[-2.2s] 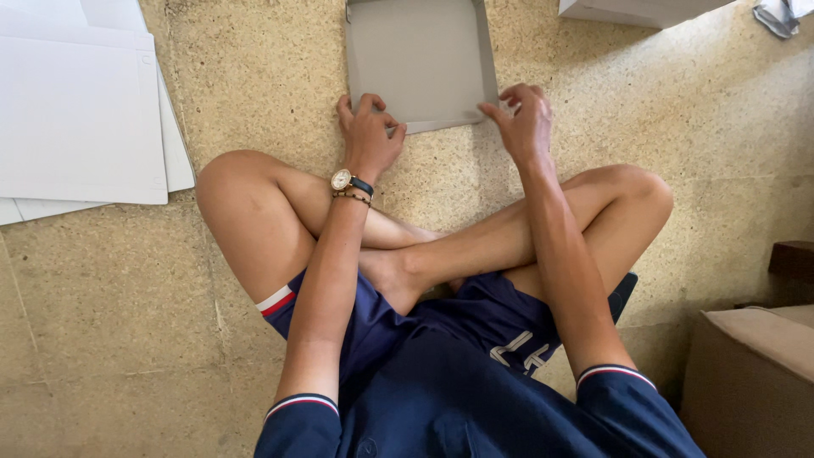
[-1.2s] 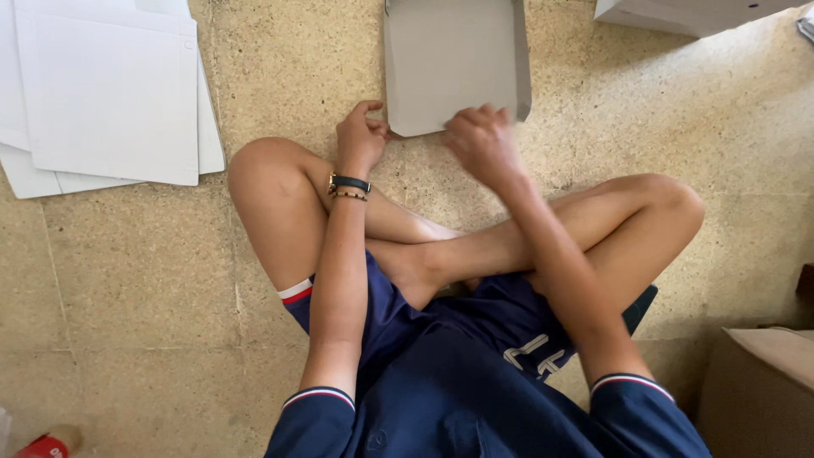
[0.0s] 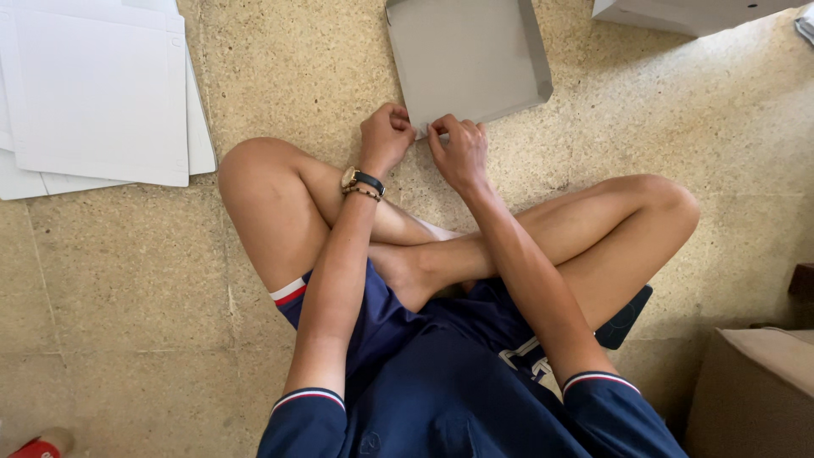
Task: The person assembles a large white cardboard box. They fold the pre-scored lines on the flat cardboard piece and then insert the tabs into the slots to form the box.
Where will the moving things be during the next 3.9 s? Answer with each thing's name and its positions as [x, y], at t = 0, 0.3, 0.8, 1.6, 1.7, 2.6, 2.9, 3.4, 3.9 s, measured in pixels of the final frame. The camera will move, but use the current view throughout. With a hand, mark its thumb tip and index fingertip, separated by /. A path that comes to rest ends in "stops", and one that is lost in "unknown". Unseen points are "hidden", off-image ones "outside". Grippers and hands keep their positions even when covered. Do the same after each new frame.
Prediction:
shallow cardboard box lid, grey inside and white outside: [468, 56] [467, 55] [464, 49] [473, 44] [478, 41] [471, 42] [478, 48] [489, 51] [481, 53]
left hand: [413, 132]/[408, 116] [417, 134]/[412, 117] [418, 131]/[413, 116] [433, 118]/[415, 104] [435, 114]/[415, 100] [442, 116]/[447, 108] [453, 127]/[447, 124] [455, 129]/[448, 129] [461, 135]/[455, 135]
right hand: [428, 127]/[433, 131] [429, 135]/[432, 133] [435, 130]/[440, 135] [445, 117]/[446, 122] [448, 112]/[450, 119] [460, 113]/[465, 110] [464, 116]/[469, 115] [469, 124]/[464, 117] [471, 125]/[479, 131]

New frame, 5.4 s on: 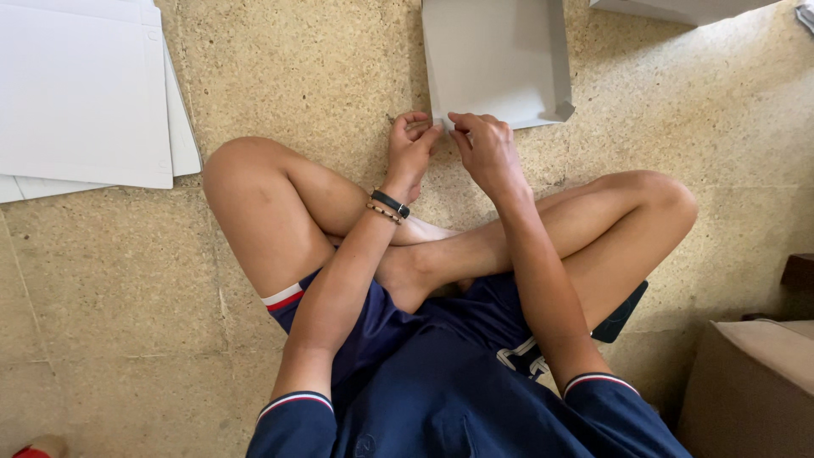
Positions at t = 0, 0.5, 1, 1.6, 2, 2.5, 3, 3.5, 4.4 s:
shallow cardboard box lid, grey inside and white outside: [496, 57] [495, 58] [495, 61] [502, 63] [512, 63] [519, 67] [524, 72] [522, 74] [520, 78]

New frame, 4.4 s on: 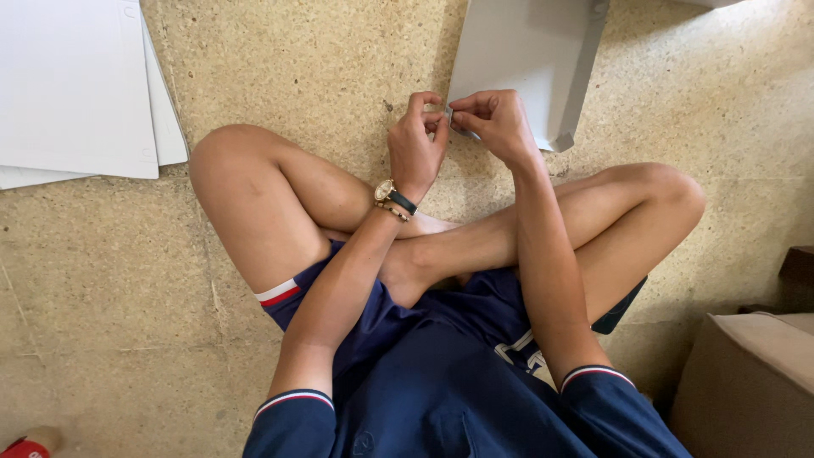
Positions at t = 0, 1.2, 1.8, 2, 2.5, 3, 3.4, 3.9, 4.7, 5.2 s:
shallow cardboard box lid, grey inside and white outside: [527, 65] [523, 69] [527, 71] [529, 72] [524, 85] [491, 61] [477, 61] [469, 62] [482, 47] [430, 39]
left hand: [445, 121]/[439, 103] [444, 120]/[443, 113] [446, 120]/[444, 120] [447, 120]/[444, 117] [422, 117]/[423, 121] [401, 124]/[401, 121] [385, 121]/[384, 119] [382, 119]/[379, 115] [394, 115]/[379, 94] [380, 132]/[372, 126]
right hand: [455, 119]/[449, 107] [445, 116]/[439, 106] [446, 120]/[440, 109] [444, 120]/[442, 109] [526, 80]/[537, 70] [542, 108]/[596, 48] [527, 102]/[560, 56] [520, 101]/[548, 53] [526, 101]/[558, 53] [510, 92]/[521, 80]

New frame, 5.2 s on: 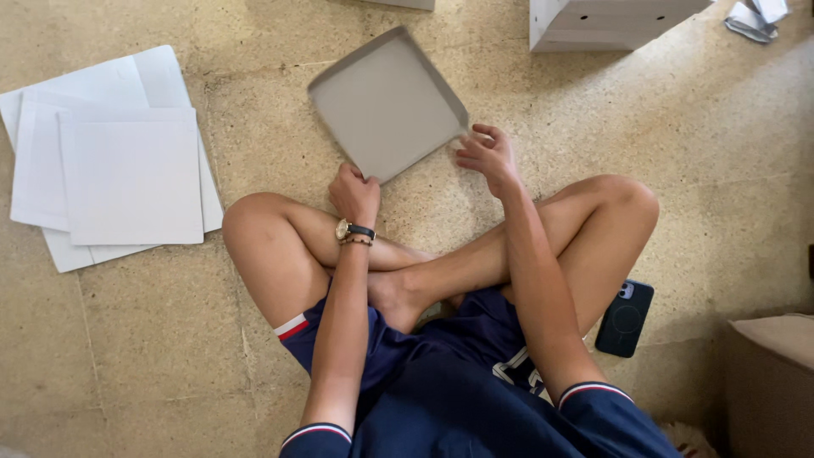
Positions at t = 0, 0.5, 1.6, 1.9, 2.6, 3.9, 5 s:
shallow cardboard box lid, grey inside and white outside: [388, 106] [390, 149] [370, 115] [396, 98] [379, 96] [364, 100] [361, 102]
left hand: [366, 181]/[360, 177] [430, 190]/[426, 190] [424, 189]/[412, 176] [405, 165]/[401, 165] [410, 169]/[409, 167] [406, 165]/[409, 153] [403, 159]/[401, 152]
right hand: [463, 135]/[475, 126] [458, 120]/[474, 98] [436, 165]/[424, 157] [424, 163]/[426, 162] [425, 163]/[422, 171] [420, 158]/[418, 162] [415, 158]/[412, 162]

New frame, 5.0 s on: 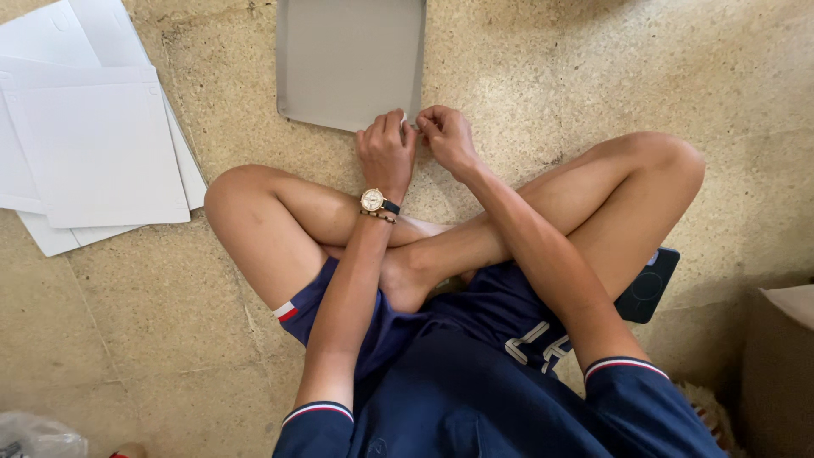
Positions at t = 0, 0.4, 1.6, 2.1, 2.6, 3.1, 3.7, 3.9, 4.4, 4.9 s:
shallow cardboard box lid, grey inside and white outside: [351, 59] [353, 59] [348, 58] [337, 60] [340, 60] [339, 68] [384, 67] [417, 61] [437, 68] [438, 65]
left hand: [405, 125]/[403, 117] [410, 130]/[412, 115] [417, 123]/[417, 105] [416, 123]/[415, 107] [416, 119]/[411, 106] [418, 131]/[405, 119] [401, 148]/[405, 139] [389, 147]/[385, 132] [391, 147]/[383, 142] [395, 142]/[387, 140]
right hand: [419, 120]/[415, 125] [421, 119]/[417, 124] [423, 110]/[419, 115] [418, 113]/[414, 118] [418, 110]/[413, 112] [418, 140]/[405, 120] [417, 137]/[407, 123] [395, 142]/[405, 139] [400, 142]/[404, 139] [402, 139]/[408, 138]

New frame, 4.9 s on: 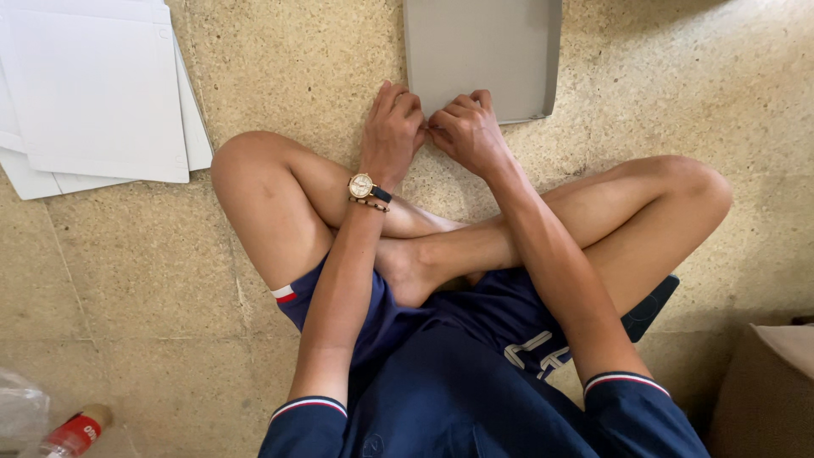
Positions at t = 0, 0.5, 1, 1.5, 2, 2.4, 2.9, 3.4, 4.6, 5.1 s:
shallow cardboard box lid, grey inside and white outside: [482, 53] [487, 56] [486, 56] [484, 51] [473, 49] [467, 73] [462, 93] [536, 47] [492, 67] [494, 67]
open white cardboard box base: hidden hidden hidden hidden hidden hidden outside outside [414, 84] [402, 75]
left hand: [422, 129]/[416, 126] [424, 123]/[417, 122] [420, 112]/[415, 128] [425, 112]/[421, 117] [450, 105]/[396, 53] [426, 90]/[398, 65] [418, 91]/[392, 60] outside [352, 91]/[385, 89] [422, 149]/[399, 107]
right hand: [430, 127]/[436, 127] [432, 118]/[430, 125] [430, 126]/[436, 132] [434, 130]/[438, 129] [540, 62]/[552, 57] [520, 92]/[546, 66] [511, 88]/[534, 60] [588, 79]/[603, 61] [449, 172]/[436, 116] [539, 84]/[569, 69]

